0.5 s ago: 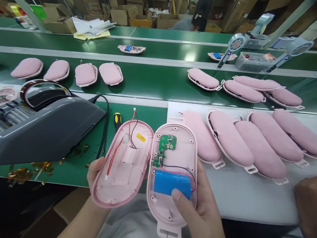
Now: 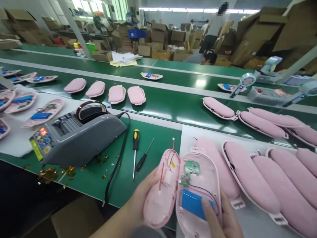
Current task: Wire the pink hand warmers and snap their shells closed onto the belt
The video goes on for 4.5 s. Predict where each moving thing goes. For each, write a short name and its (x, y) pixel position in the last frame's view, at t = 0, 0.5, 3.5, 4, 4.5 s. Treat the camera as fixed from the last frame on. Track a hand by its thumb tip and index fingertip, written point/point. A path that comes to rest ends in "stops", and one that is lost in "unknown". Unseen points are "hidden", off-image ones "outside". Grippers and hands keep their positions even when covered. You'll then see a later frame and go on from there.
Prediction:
pink hand warmer shell with blue battery and circuit board: (197, 195) hidden (180, 204) (173, 170) (142, 158)
pink padded hand warmer cover with red wires: (162, 188) (161, 170) hidden (160, 161) (109, 150)
thin black screwdriver: (144, 158) (144, 158) hidden (194, 224) (164, 192)
left hand: (163, 173)/(174, 170) (166, 183)/(164, 163) unknown

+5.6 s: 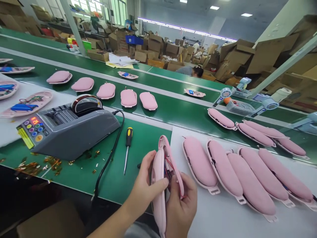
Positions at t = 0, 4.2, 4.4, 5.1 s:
pink hand warmer shell with blue battery and circuit board: (159, 188) (159, 181) (155, 186) (138, 187)
pink padded hand warmer cover with red wires: (172, 169) (179, 191) (175, 189) (181, 178)
left hand: (166, 177)/(154, 152) (166, 183)/(166, 167) (163, 177)/(166, 156) (153, 154)/(170, 160)
right hand: (176, 178)/(178, 174) (158, 202)/(169, 180) (172, 196)/(174, 174) (185, 190)/(171, 191)

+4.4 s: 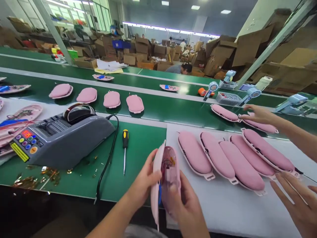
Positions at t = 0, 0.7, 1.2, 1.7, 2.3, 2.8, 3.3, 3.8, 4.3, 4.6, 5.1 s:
pink hand warmer shell with blue battery and circuit board: (157, 185) (148, 176) (148, 178) (148, 185) (148, 187) (154, 189) (155, 190) (157, 190) (154, 189) (157, 191) (159, 191)
pink padded hand warmer cover with red wires: (171, 180) (177, 172) (187, 197) stops
left hand: (158, 171)/(161, 153) (149, 152)/(165, 155) (149, 156)/(168, 161) (150, 162)/(165, 157) (144, 160)/(165, 161) (150, 167)/(162, 172) (158, 171)/(168, 157) (158, 167)/(167, 155) (154, 165)/(166, 158) (160, 166)/(169, 156) (163, 171)/(169, 155)
right hand: (170, 188)/(170, 168) (182, 182)/(169, 185) (165, 169)/(163, 175) (164, 164)/(159, 170) (169, 166)/(167, 176) (166, 171)/(164, 180) (168, 173)/(166, 181) (176, 163)/(171, 167) (184, 157)/(177, 154) (181, 162)/(176, 168) (171, 173)/(171, 182)

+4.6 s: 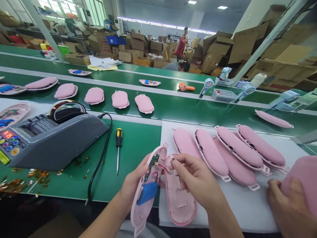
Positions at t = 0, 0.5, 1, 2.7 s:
pink hand warmer shell with blue battery and circuit board: (148, 189) (150, 189) (154, 185) (145, 193)
left hand: (151, 164)/(162, 154) (154, 169)/(161, 153) (160, 172)/(162, 151) (146, 158)/(157, 156)
right hand: (173, 159)/(169, 165) (163, 171)/(163, 180) (166, 169)/(167, 175) (132, 153)/(130, 151)

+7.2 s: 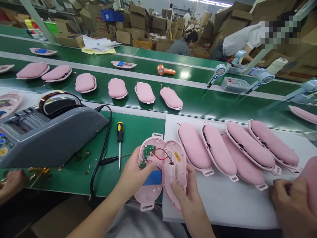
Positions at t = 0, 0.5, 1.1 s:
pink hand warmer shell with blue battery and circuit board: (151, 172) (150, 169) (143, 165)
pink padded hand warmer cover with red wires: (175, 175) (167, 184) (166, 169)
left hand: (156, 159)/(153, 147) (146, 159)/(142, 146) (144, 162)/(155, 157)
right hand: (175, 178)/(180, 158) (166, 191)/(172, 167) (163, 179)/(169, 157)

